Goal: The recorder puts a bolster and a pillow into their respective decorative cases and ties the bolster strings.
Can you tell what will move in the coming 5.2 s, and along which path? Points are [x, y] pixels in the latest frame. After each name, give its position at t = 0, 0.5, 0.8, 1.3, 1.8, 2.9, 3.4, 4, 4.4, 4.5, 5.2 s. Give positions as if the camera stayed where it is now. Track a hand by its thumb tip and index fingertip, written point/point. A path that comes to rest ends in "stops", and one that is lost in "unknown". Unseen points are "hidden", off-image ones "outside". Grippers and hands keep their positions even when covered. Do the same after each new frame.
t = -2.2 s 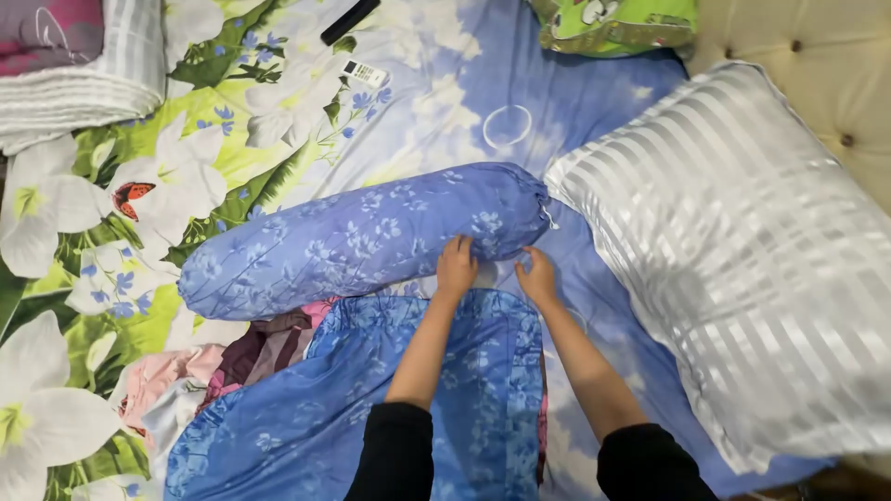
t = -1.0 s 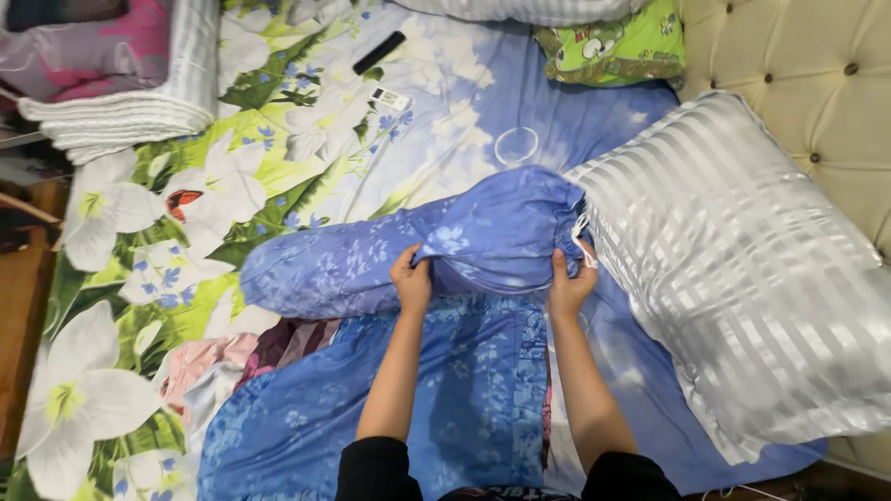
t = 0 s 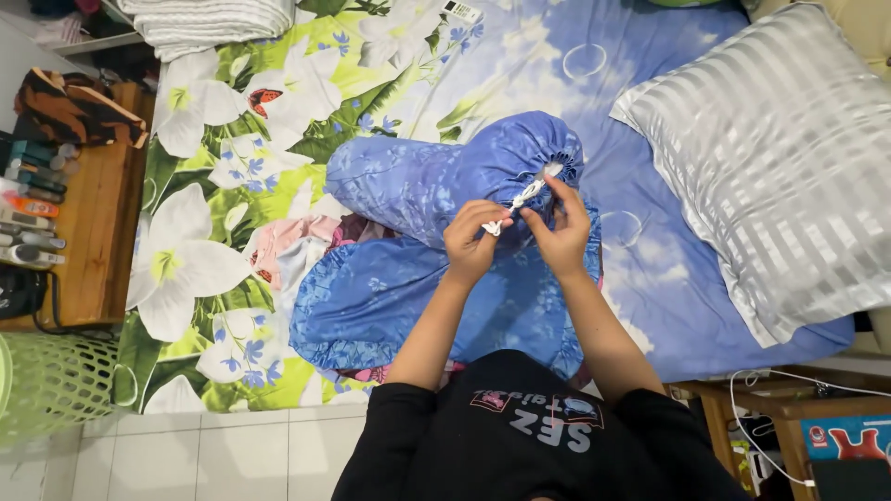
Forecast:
left hand: [507, 222]/[505, 214] [501, 215]/[495, 215] [496, 204]/[494, 203] [510, 192]/[507, 180] [510, 192]/[506, 183] [520, 197]/[518, 182] [520, 196]/[520, 189] [516, 194]/[512, 188] [510, 194]/[507, 181] [507, 191]/[507, 182] [500, 180]/[503, 170]
right hand: [523, 210]/[545, 179] [522, 191]/[531, 185] [512, 200]/[526, 183] [514, 197]/[521, 183] [509, 206]/[523, 190] [531, 194]/[526, 194] [532, 197]/[527, 196] [526, 198]/[527, 189] [521, 195]/[524, 189] [516, 196]/[519, 193] [519, 205]/[518, 210]

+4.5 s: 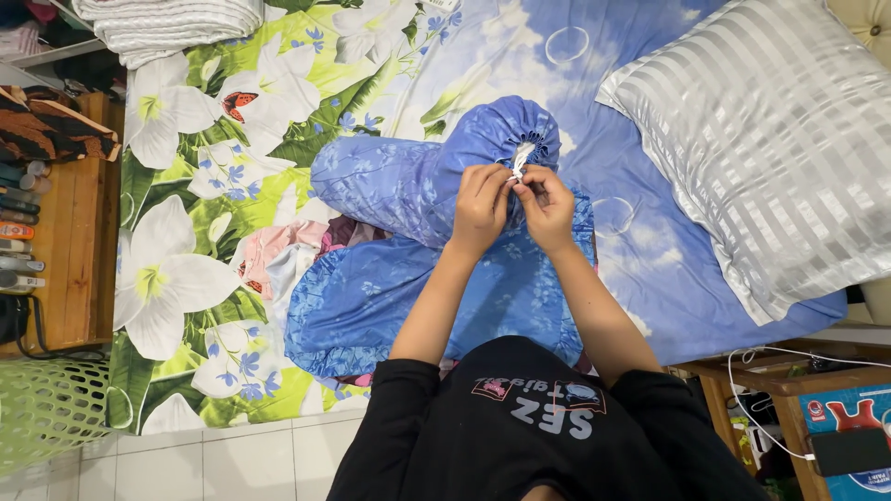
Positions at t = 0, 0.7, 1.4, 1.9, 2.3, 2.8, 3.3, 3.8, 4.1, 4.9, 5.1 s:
bolster in blue floral drawstring case: [437, 174] [433, 173] [439, 174] [467, 187] [473, 199] [470, 198] [471, 202] [466, 203] [496, 208] [513, 257] [511, 262]
left hand: [509, 181]/[509, 172] [501, 170]/[503, 159] [518, 178]/[519, 168] [541, 199]/[538, 173] [499, 215]/[497, 203] [411, 235]/[402, 228] [392, 255]/[381, 252] [336, 201]/[319, 195] [429, 182]/[399, 151] [462, 221]/[459, 223] [441, 225]/[443, 240]
right hand: [517, 185]/[520, 181] [521, 194]/[520, 199] [528, 176]/[533, 160] [555, 204]/[580, 178] [506, 221]/[508, 205] [428, 227]/[425, 206] [414, 203]/[416, 201] [498, 193]/[498, 188] [544, 220]/[540, 212] [503, 231]/[509, 225] [502, 238]/[508, 235]

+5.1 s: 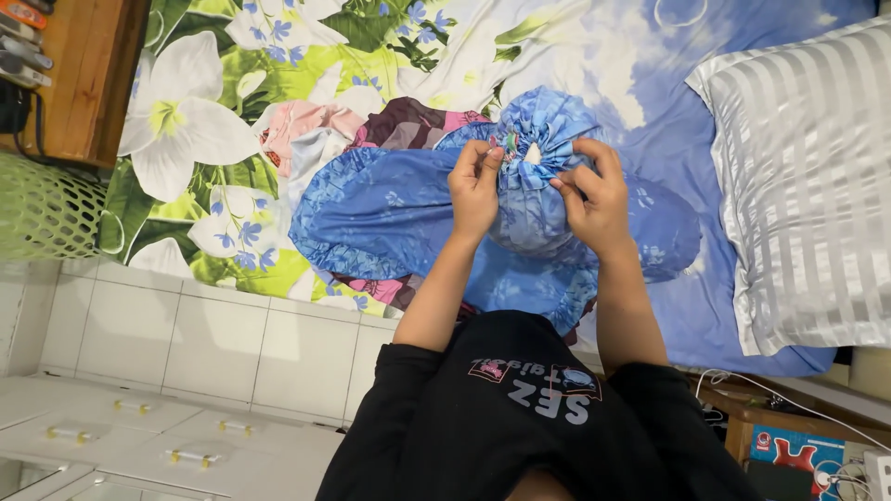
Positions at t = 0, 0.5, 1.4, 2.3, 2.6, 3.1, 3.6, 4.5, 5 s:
bolster in blue floral drawstring case: [554, 209] [554, 204] [505, 188] [537, 159] [657, 129] [557, 148] [510, 142] [472, 135] [472, 141]
left hand: [498, 148]/[494, 166] [466, 136]/[471, 141] [648, 217]/[651, 200] [726, 158]/[716, 158] [740, 93]/[739, 89] [603, 181]/[610, 145] [511, 160]/[517, 150] [506, 150]/[498, 136] [510, 148]/[511, 137]
right hand: [555, 182]/[564, 180] [538, 178]/[546, 164] [641, 228]/[653, 229] [708, 201]/[716, 199] [827, 135]/[887, 128] [592, 162]/[639, 142] [529, 183]/[559, 150] [517, 151]/[519, 149] [520, 155]/[524, 155]

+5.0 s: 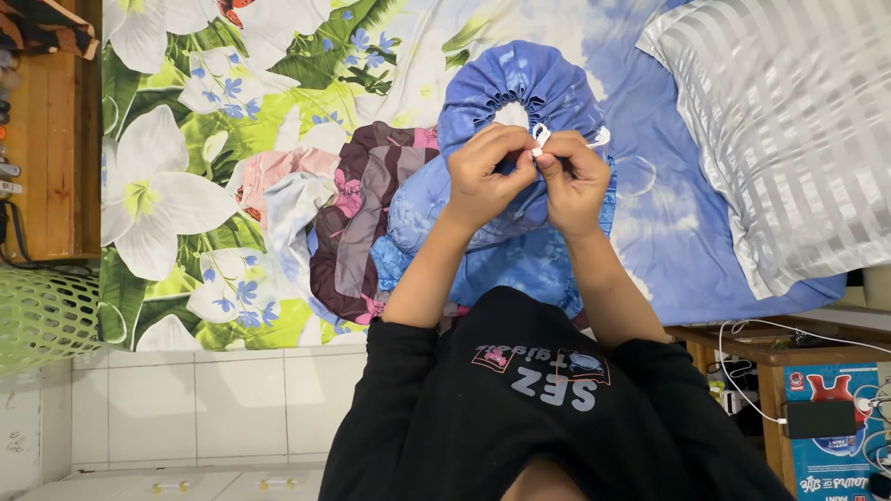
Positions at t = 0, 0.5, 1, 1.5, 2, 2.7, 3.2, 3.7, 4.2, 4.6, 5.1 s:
bolster in blue floral drawstring case: [490, 153] [496, 152] [505, 154] [502, 155] [506, 155] [507, 160] stops
left hand: [529, 152]/[529, 141] [544, 152]/[541, 143] [547, 159]/[546, 145] [549, 161]/[542, 139] [546, 155]/[511, 133] [549, 157]/[525, 132] [555, 158]/[556, 143] [552, 160]/[551, 152] [551, 165]/[549, 152] [550, 161]/[544, 157] [547, 157]/[545, 158]
right hand: [538, 155]/[540, 154] [550, 155]/[554, 146] [558, 157]/[564, 153] [557, 160]/[564, 157] [546, 158]/[554, 151] [565, 160]/[569, 164] [570, 159]/[573, 150] [566, 162]/[573, 159] [567, 165]/[572, 162] [559, 163]/[568, 153] [560, 162]/[565, 162]

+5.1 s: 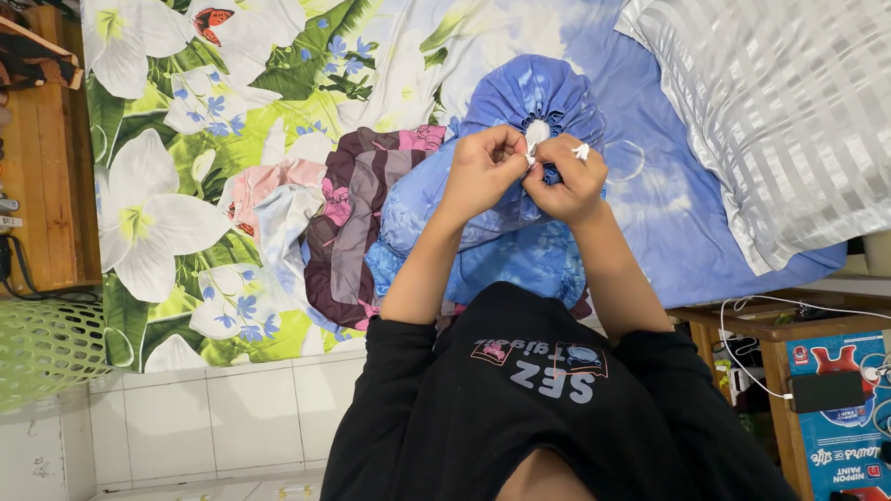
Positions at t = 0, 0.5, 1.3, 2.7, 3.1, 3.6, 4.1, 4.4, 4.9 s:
left hand: [524, 154]/[522, 155] [527, 154]/[524, 151] [534, 154]/[531, 143] [524, 151]/[523, 151] [515, 147]/[512, 146] [529, 156]/[524, 153] [525, 146]/[524, 152] [524, 143]/[528, 148] [490, 119]/[491, 123]
right hand: [536, 158]/[540, 158] [542, 160]/[545, 159] [546, 150]/[551, 149] [539, 155]/[544, 141] [534, 151]/[541, 150] [535, 155]/[543, 154] [551, 154]/[555, 153] [533, 157]/[546, 146] [570, 183]/[570, 177]

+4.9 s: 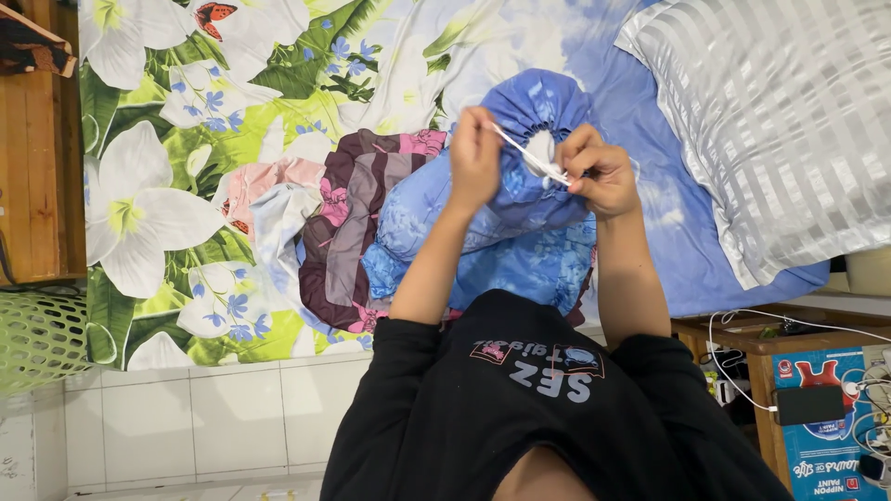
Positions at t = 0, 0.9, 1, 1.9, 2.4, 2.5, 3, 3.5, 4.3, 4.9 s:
bolster in blue floral drawstring case: [487, 170] [486, 168] [486, 167] [493, 166] [505, 171] [506, 175] [511, 174] [530, 173] [617, 180] [632, 203]
left hand: [495, 124]/[496, 128] [542, 162]/[534, 156] [540, 159]/[532, 155] [478, 133]/[495, 114] [509, 168]/[491, 154] [512, 158]/[486, 156] [510, 161]/[523, 112] [561, 167]/[582, 116] [786, 162]/[780, 145] [683, 151]/[684, 139]
right hand: [572, 189]/[572, 184] [576, 147]/[579, 147] [576, 147]/[575, 147] [535, 162]/[534, 155] [579, 157]/[585, 156] [583, 160]/[588, 160] [591, 163]/[611, 153] [580, 148]/[630, 108] [765, 201]/[766, 196] [831, 207]/[834, 198]

